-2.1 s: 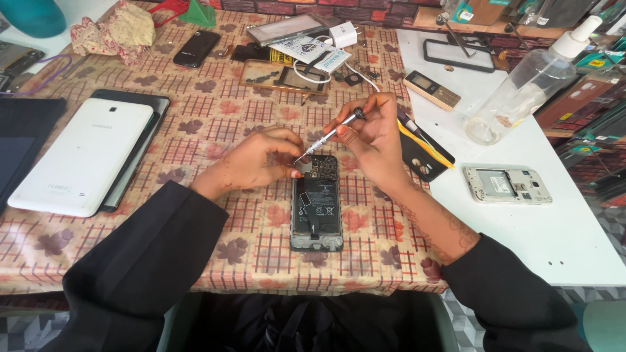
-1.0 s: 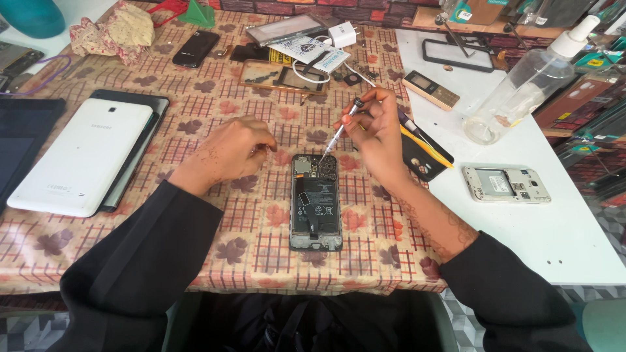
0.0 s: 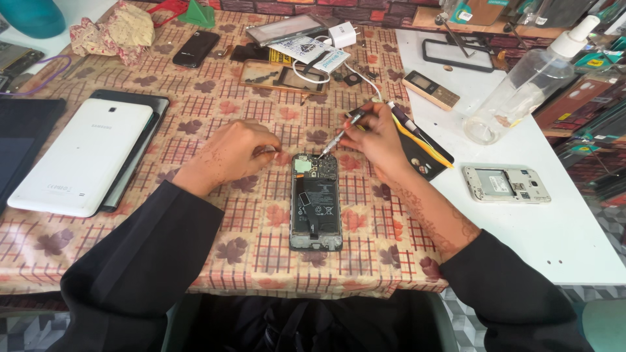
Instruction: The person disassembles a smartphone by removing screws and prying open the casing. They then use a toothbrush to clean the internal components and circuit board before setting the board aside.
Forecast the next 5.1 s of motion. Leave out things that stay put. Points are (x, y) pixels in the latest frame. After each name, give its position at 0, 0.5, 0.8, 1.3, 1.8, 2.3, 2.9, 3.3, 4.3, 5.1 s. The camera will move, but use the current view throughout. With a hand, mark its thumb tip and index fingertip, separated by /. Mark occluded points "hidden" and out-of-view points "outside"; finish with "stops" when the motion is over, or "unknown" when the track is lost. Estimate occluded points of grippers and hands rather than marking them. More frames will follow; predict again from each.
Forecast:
silver precision screwdriver: (338, 137) (338, 136) (355, 127) hidden hidden hidden (357, 153) stops
opened smartphone with black battery: (316, 202) (316, 202) (316, 202) (316, 202) (316, 202) (311, 190) (298, 138) (293, 127) stops
small phone circuit board: (315, 166) (316, 165) (316, 165) (303, 129) (238, 79) (235, 75) (246, 87) (270, 125) (309, 174) (311, 181)
yellow toothbrush: (416, 137) (416, 137) (416, 137) (416, 137) (416, 137) (416, 137) (416, 137) (416, 137) (405, 128) (376, 149)
left hand: (271, 158)/(275, 149) (294, 170)/(295, 152) (294, 163)/(295, 155) (280, 131)/(281, 124) (231, 95)/(228, 93) (228, 95)/(223, 93) (230, 98)/(230, 97) (249, 111)/(255, 115) (288, 168)/(291, 164) (290, 177)/(292, 171)
right hand: (349, 125)/(362, 109) (352, 124)/(360, 111) (361, 114)/(369, 102) (333, 143)/(335, 119) (330, 240)/(289, 170) (330, 229)/(292, 166) (316, 179)/(319, 144) (312, 172)/(331, 154) (391, 131)/(397, 116) (375, 156)/(360, 149)

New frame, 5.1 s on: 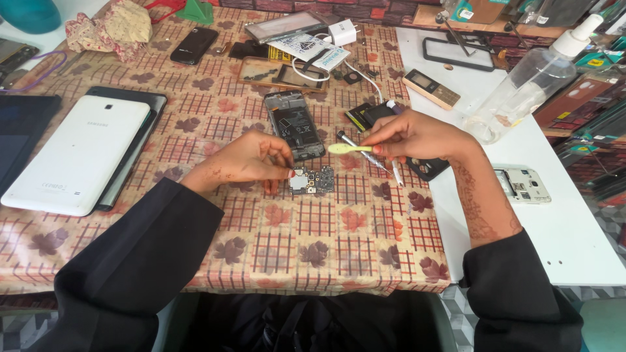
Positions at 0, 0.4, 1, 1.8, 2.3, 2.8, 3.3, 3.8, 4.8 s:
yellow toothbrush: (377, 149) (372, 157) (369, 158) (354, 163) (356, 167) (355, 175) (358, 164) (356, 176) (356, 179)
left hand: (290, 177)/(292, 170) (290, 179)/(290, 172) (291, 189)/(298, 170) (293, 191)/(294, 179) (292, 190)/(292, 180) (291, 189)/(291, 182) (293, 190)/(289, 183) (293, 191)/(299, 171) (294, 193)/(296, 176)
right hand: (376, 156)/(360, 148) (370, 161)/(363, 153) (366, 161)/(359, 154) (357, 168)/(350, 162) (358, 173)/(352, 166) (357, 177)/(349, 170) (359, 169)/(352, 163) (359, 180)/(351, 174) (362, 183)/(352, 178)

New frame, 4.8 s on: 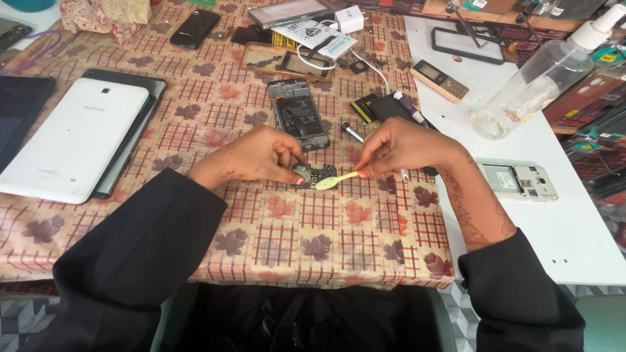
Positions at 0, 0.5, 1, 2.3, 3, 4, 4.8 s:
yellow toothbrush: (362, 172) (361, 171) (358, 171) (360, 165) (368, 155) (370, 154) (372, 165)
right hand: (367, 176)/(357, 170) (365, 173)/(356, 168) (363, 174)/(352, 167) (364, 169)/(354, 161) (368, 160)/(361, 154) (370, 157)/(363, 150) (374, 167)/(365, 162)

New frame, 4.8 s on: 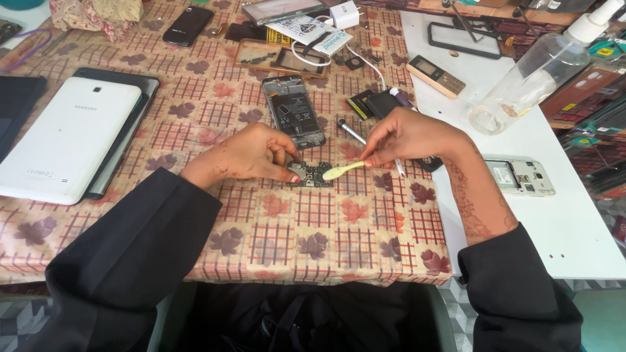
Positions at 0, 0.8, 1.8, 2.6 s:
yellow toothbrush: (369, 162) (346, 164) (332, 174) (328, 157)
left hand: (293, 182)/(294, 163) (294, 178)/(295, 164) (293, 178)/(291, 165) (300, 150)/(284, 166)
right hand: (370, 165)/(362, 160) (347, 168)/(340, 162) (336, 177)/(327, 171) (329, 163)/(323, 155)

